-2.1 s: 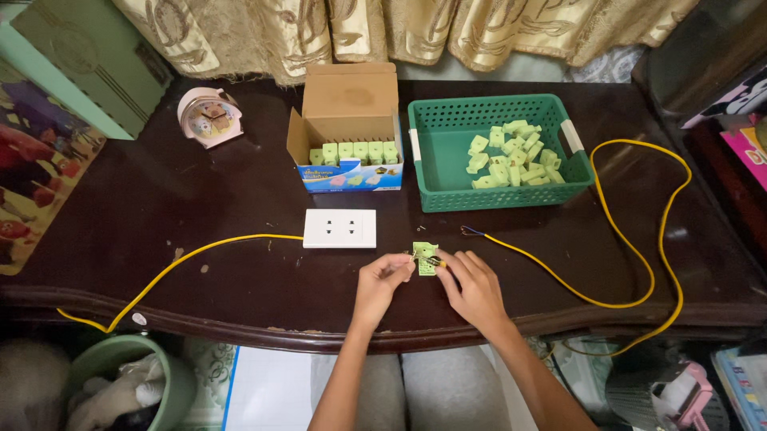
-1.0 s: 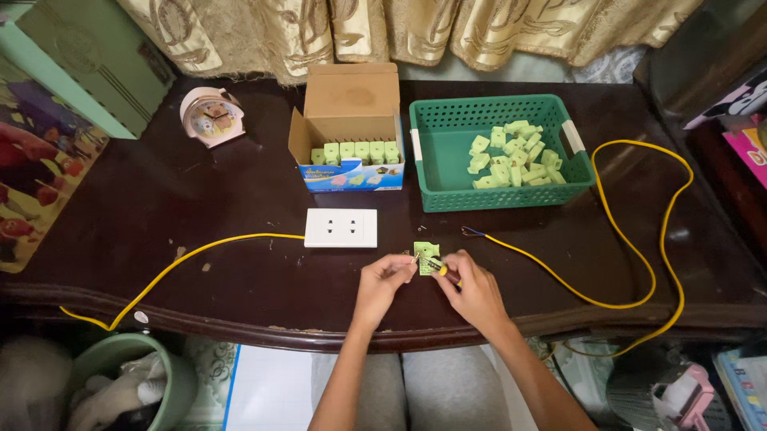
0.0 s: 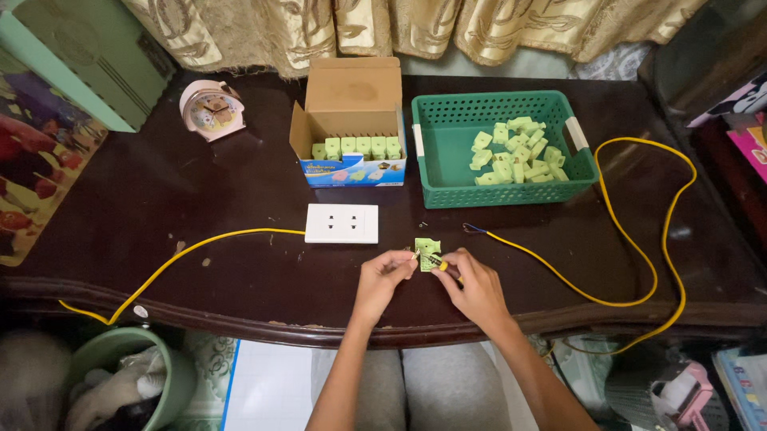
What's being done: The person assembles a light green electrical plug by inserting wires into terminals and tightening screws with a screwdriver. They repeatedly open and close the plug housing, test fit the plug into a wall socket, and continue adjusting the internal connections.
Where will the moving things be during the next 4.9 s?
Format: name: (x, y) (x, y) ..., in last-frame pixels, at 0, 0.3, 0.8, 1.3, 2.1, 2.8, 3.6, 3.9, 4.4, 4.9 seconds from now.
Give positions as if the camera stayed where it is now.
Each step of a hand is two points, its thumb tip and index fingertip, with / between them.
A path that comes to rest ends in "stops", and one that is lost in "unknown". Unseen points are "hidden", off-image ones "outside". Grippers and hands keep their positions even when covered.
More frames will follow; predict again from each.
small red and yellow screwdriver: (446, 267) (446, 262) (445, 266) (446, 268) (447, 267) (445, 266) (443, 267) (447, 262) (458, 257) (458, 258)
brass plug prong: (416, 254) (414, 252) (415, 253) (416, 253) (415, 254) (415, 255) (414, 256) (411, 251) (420, 265) (420, 269)
right hand: (435, 271)/(444, 261) (437, 265)/(441, 258) (435, 272)/(442, 262) (433, 273)/(444, 260) (437, 270)/(442, 261) (438, 269)/(439, 264) (440, 269)/(443, 273) (438, 266)/(442, 263) (449, 257)/(453, 254) (448, 256)/(453, 254)

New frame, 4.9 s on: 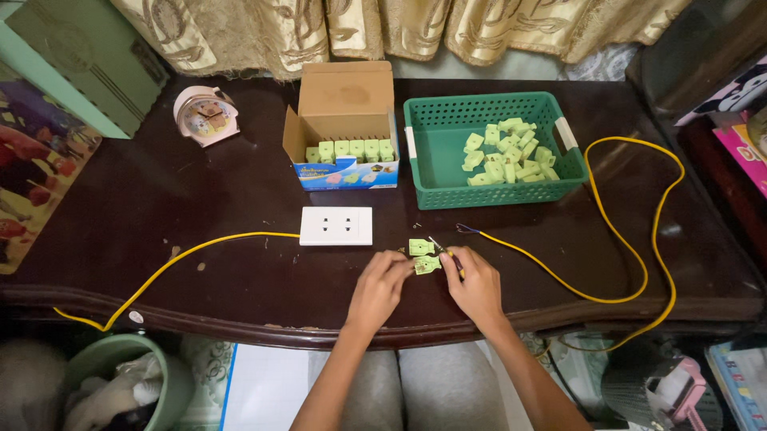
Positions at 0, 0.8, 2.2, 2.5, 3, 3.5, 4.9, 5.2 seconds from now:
left hand: (408, 270)/(413, 269) (402, 250)/(402, 253) (413, 259)/(411, 250) stops
right hand: (442, 256)/(447, 253) (430, 269)/(437, 258) (432, 265)/(438, 257) (433, 261)/(435, 249) (433, 266)/(438, 257) (430, 266)/(435, 248) (434, 267)/(441, 259) (435, 260)/(435, 252)

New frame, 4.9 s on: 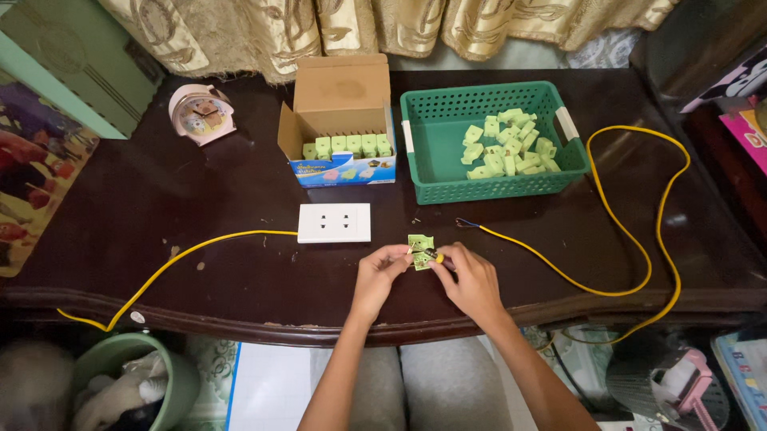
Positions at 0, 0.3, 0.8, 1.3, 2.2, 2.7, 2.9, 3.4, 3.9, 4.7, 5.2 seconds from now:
small red and yellow screwdriver: (441, 259) (435, 254) (441, 258) (441, 262) (435, 256) (436, 259) (436, 257) (441, 258) (451, 247) (459, 248) (460, 254)
left hand: (412, 260)/(412, 249) (414, 258)/(414, 248) (414, 258)/(413, 250) (413, 259)/(413, 250) (414, 261)/(414, 251) (415, 262)/(415, 253) (415, 261)/(415, 252) (413, 260)/(410, 248) (409, 263)/(416, 259) (420, 274)/(415, 262) (416, 273)/(413, 261)
right hand: (433, 265)/(440, 256) (434, 257)/(434, 250) (432, 263)/(439, 254) (428, 268)/(437, 248) (436, 260)/(437, 260) (439, 259)/(442, 268) (439, 258)/(441, 266) (442, 258)/(443, 259) (453, 248)/(453, 251) (447, 250)/(463, 244) (415, 249)/(418, 238)

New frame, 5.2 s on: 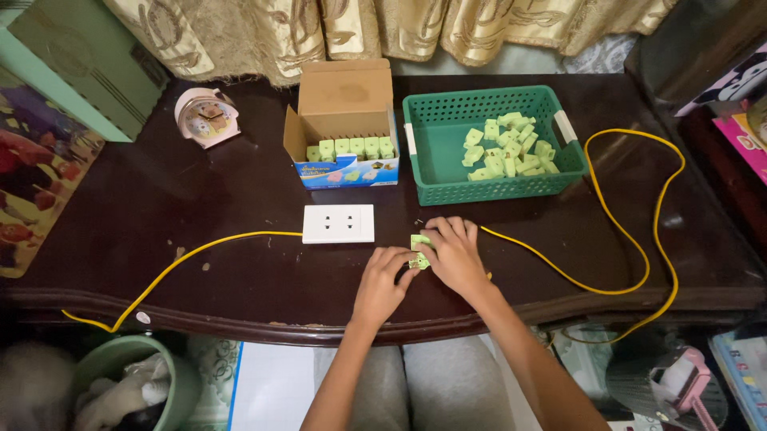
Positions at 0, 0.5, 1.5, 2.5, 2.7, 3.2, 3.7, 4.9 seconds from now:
light green plug housing base: (419, 261) (419, 261) (418, 261) (423, 251) (420, 248) (414, 260) (417, 258) (419, 242)
light green plug housing cover: (421, 242) (423, 254) (418, 258) (424, 250) (422, 247) (415, 259) (417, 258) (419, 239)
left hand: (420, 270)/(417, 258) (416, 271)/(410, 248) (400, 252)/(403, 242) (413, 261)/(406, 262) (414, 262)/(404, 265) (411, 260)/(406, 255) (413, 256)/(406, 250) (415, 259)/(405, 248)
right hand: (418, 247)/(422, 236) (424, 264)/(424, 255) (417, 272)/(416, 266) (426, 255)/(427, 245) (424, 252)/(425, 242) (424, 258)/(417, 249) (424, 256)/(417, 249) (415, 247)/(416, 239)

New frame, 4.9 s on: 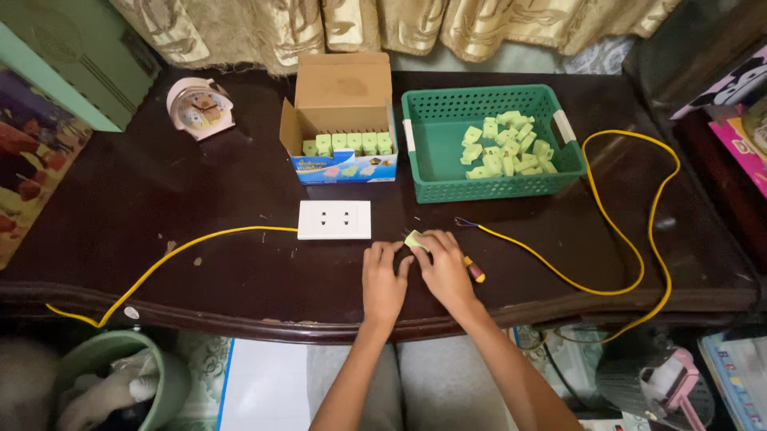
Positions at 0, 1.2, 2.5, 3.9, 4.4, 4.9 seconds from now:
small red and yellow screwdriver: (469, 263) (469, 263) (469, 263) (469, 263) (469, 263) (455, 248)
light green plug housing base: (416, 242) (431, 246) (421, 250) (397, 231) (406, 236) (405, 236)
light green plug housing cover: (416, 239) (431, 245) (421, 249) (397, 229) (406, 234) (405, 234)
small metal screw: (416, 218) (416, 218) (416, 218) (414, 215) (408, 232) (405, 234)
left hand: (412, 259)/(402, 248) (410, 261)/(401, 240) (422, 250)/(412, 248) (397, 234)/(398, 227) (403, 237)/(409, 235) (400, 238)/(409, 234)
right hand: (412, 247)/(413, 239) (437, 258)/(436, 240) (424, 259)/(421, 242) (413, 216)/(414, 215) (410, 232)/(409, 230) (437, 246)/(448, 228)

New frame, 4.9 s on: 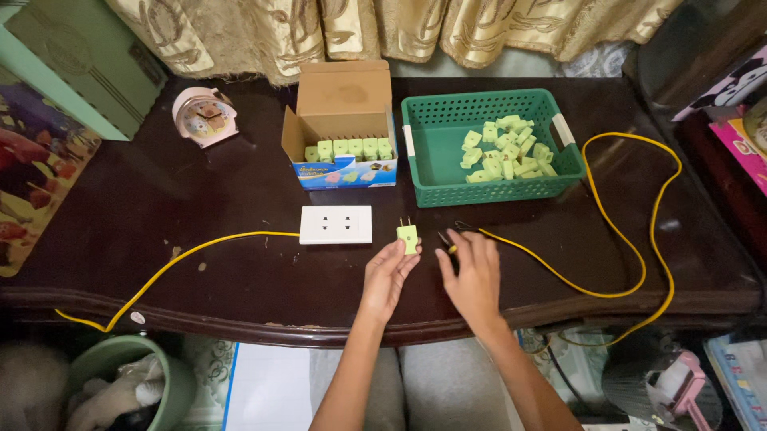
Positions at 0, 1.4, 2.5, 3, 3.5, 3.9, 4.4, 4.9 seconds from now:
small red and yellow screwdriver: (455, 251) (437, 257) (438, 260) (435, 255) (438, 263) (435, 255) (436, 261) (438, 262)
right hand: (439, 250)/(450, 232) (426, 262)/(437, 252) (418, 263)/(433, 239) (424, 259)/(432, 252) (425, 266)/(438, 257) (425, 258)/(431, 252) (424, 265)/(436, 257) (420, 266)/(432, 245)

